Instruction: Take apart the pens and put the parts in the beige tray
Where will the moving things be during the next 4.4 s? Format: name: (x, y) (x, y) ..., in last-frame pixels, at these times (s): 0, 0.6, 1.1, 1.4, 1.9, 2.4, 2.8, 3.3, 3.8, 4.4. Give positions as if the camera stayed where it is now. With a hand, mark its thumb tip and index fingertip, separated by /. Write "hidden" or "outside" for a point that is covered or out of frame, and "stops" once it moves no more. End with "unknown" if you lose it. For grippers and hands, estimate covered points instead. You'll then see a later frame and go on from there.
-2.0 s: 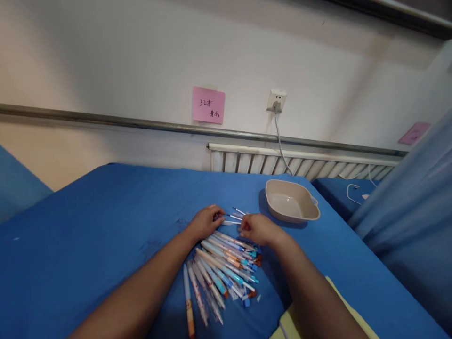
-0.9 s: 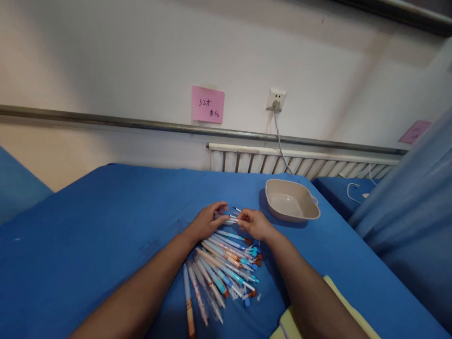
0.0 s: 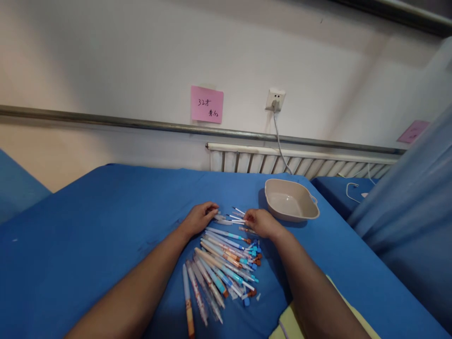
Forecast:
pale blue pen: (225, 233) (225, 233) (223, 231) (227, 215) (227, 214) (229, 214) (219, 213) (205, 205) (217, 208) hidden
lavender pen with blue end: (225, 239) (225, 239) (225, 239) (225, 239) (225, 239) (225, 239) (225, 239) (225, 239) (225, 239) (225, 225)
left hand: (219, 211)/(220, 210) (219, 211)/(219, 209) (220, 212)/(221, 210) (224, 217)/(225, 214) (227, 217)/(228, 207) (221, 208)/(225, 209) (212, 203)/(214, 202) (198, 197)/(200, 196) (210, 204)/(212, 204) (222, 215)/(224, 212)
right hand: (247, 223)/(245, 222) (257, 219)/(257, 220) (235, 236)/(230, 233) (239, 213)/(239, 219) (237, 215)/(239, 218) (240, 214)/(240, 215) (246, 217)/(245, 217) (241, 222)/(239, 221) (239, 221)/(238, 216) (234, 231)/(231, 230)

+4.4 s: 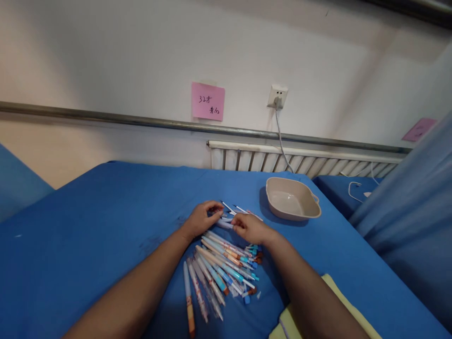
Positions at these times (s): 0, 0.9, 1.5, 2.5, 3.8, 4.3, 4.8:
lavender pen with blue end: (226, 224) (227, 213) (214, 211) hidden hidden hidden hidden
light blue patterned pen: hidden hidden hidden hidden hidden (225, 248) (228, 234)
left hand: (223, 213)/(225, 210) (222, 206)/(221, 216) (206, 198)/(205, 203) (217, 209)/(218, 209) (214, 248)/(219, 244) (216, 264)/(215, 257) (221, 236)/(223, 235)
right hand: (235, 229)/(232, 228) (241, 213)/(242, 214) (252, 215)/(254, 217) (229, 241)/(225, 237) (227, 251)/(224, 245) (232, 251)/(230, 248) (233, 233)/(233, 241)

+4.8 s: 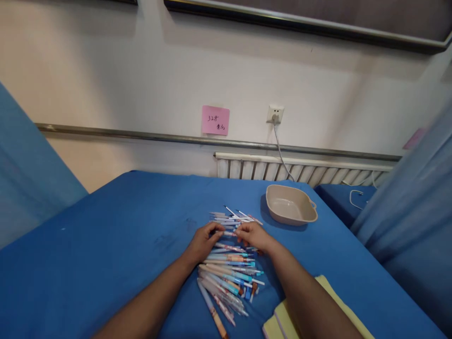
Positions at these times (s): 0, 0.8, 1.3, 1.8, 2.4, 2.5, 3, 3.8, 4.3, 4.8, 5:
light blue patterned pen: (230, 233) (228, 228) (227, 226) (225, 227) (224, 223) (224, 223) (209, 222) hidden hidden hidden hidden
pink patterned pen: (229, 247) (229, 247) (229, 247) (229, 247) (229, 247) (229, 247) (229, 247) (223, 225) (221, 227) (220, 223) (208, 221)
left hand: (223, 233)/(225, 232) (223, 226)/(223, 216) (223, 229)/(224, 216) (222, 228)/(223, 217) (218, 223)/(218, 216) (218, 222)/(218, 215) (206, 214)/(205, 209) (219, 223)/(222, 230) (218, 223)/(217, 234) (213, 216)/(213, 221) (206, 213)/(206, 215)
right hand: (234, 232)/(235, 240) (234, 229)/(233, 229) (234, 227)/(234, 228) (234, 228)/(233, 228) (245, 222)/(244, 224) (244, 222)/(242, 224) (237, 232)/(236, 226) (231, 231)/(231, 233) (232, 231)/(231, 233) (237, 228)/(237, 229) (241, 229)/(241, 229)

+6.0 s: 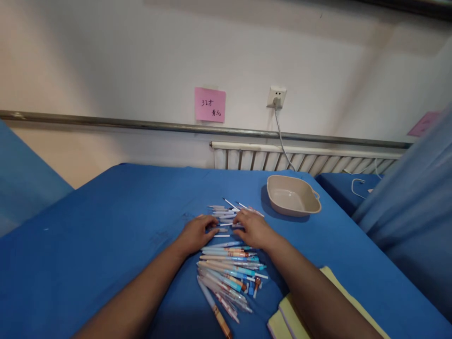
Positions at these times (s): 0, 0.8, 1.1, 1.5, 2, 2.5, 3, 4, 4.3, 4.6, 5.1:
light blue pen with blue end: (222, 245) (227, 222) (224, 221) (224, 221) (216, 217) (204, 213) hidden hidden hidden hidden hidden
peach pen with orange end: hidden (227, 241) (227, 241) (227, 241) (227, 241) (227, 241) (227, 241) (224, 227) (213, 223) (204, 219) (211, 212)
left hand: (219, 231)/(219, 226) (221, 225)/(222, 222) (221, 224)/(222, 214) (220, 225)/(222, 212) (206, 211)/(208, 209) (196, 209)/(198, 207) (214, 223)/(215, 217) (218, 221)/(221, 219) (205, 211)/(207, 210) (195, 207)/(197, 204) (202, 208)/(202, 207)
right hand: (236, 233)/(234, 226) (232, 222)/(233, 223) (234, 222)/(233, 221) (235, 219)/(235, 219) (246, 214)/(246, 216) (248, 222)/(247, 221) (237, 241)/(233, 237) (234, 231)/(235, 229) (245, 231)/(244, 230) (250, 228)/(246, 227) (240, 229)/(237, 224)

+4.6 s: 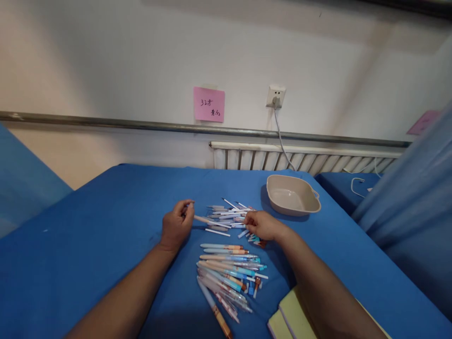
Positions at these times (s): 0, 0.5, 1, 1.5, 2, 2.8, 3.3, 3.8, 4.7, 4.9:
peach pen with orange end: (203, 219) (210, 212) hidden hidden hidden hidden hidden hidden hidden hidden
pale blue and orange pen: (222, 246) (222, 246) (222, 235) (225, 226) (222, 225) (210, 216) (216, 221) hidden hidden hidden
pale blue pen with brown end: (226, 251) (226, 251) (226, 251) (226, 251) (226, 251) (226, 251) (226, 251) (226, 251) (221, 242) (220, 242)
left hand: (195, 208)/(196, 204) (202, 208)/(201, 207) (215, 221)/(216, 216) (220, 224)/(220, 235) (220, 226)/(222, 210) (203, 210)/(200, 221) (212, 217)/(213, 218) (212, 218)/(214, 216) (215, 240)/(218, 240) (216, 247)/(219, 235)
right hand: (250, 228)/(246, 227) (239, 229)/(237, 224) (234, 240)/(231, 239) (230, 227)/(232, 230) (233, 226)/(234, 227) (248, 224)/(249, 224) (251, 224)/(251, 223) (235, 243)/(231, 236) (229, 245)/(229, 246) (230, 244)/(230, 243)

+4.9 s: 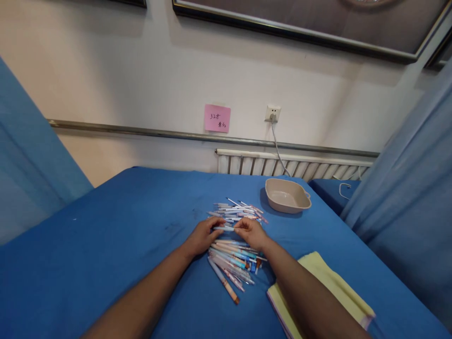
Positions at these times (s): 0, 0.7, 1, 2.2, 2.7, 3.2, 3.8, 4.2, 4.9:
peach patterned pen: hidden hidden hidden (229, 243) (229, 243) (231, 236) (232, 228) (230, 227) (222, 220)
left hand: (224, 230)/(226, 221) (222, 224)/(225, 218) (220, 219)/(221, 229) (222, 224)/(221, 224) (223, 226)/(223, 225) (225, 229)/(224, 231) (225, 224)/(227, 229) (223, 221)/(226, 223) (215, 214)/(216, 212)
right hand: (235, 230)/(235, 230) (239, 224)/(241, 227) (240, 225)/(240, 227) (255, 217)/(253, 218) (259, 217)/(257, 217) (242, 239)/(237, 237) (239, 227)/(237, 229) (240, 226)/(238, 227) (249, 221)/(248, 223)

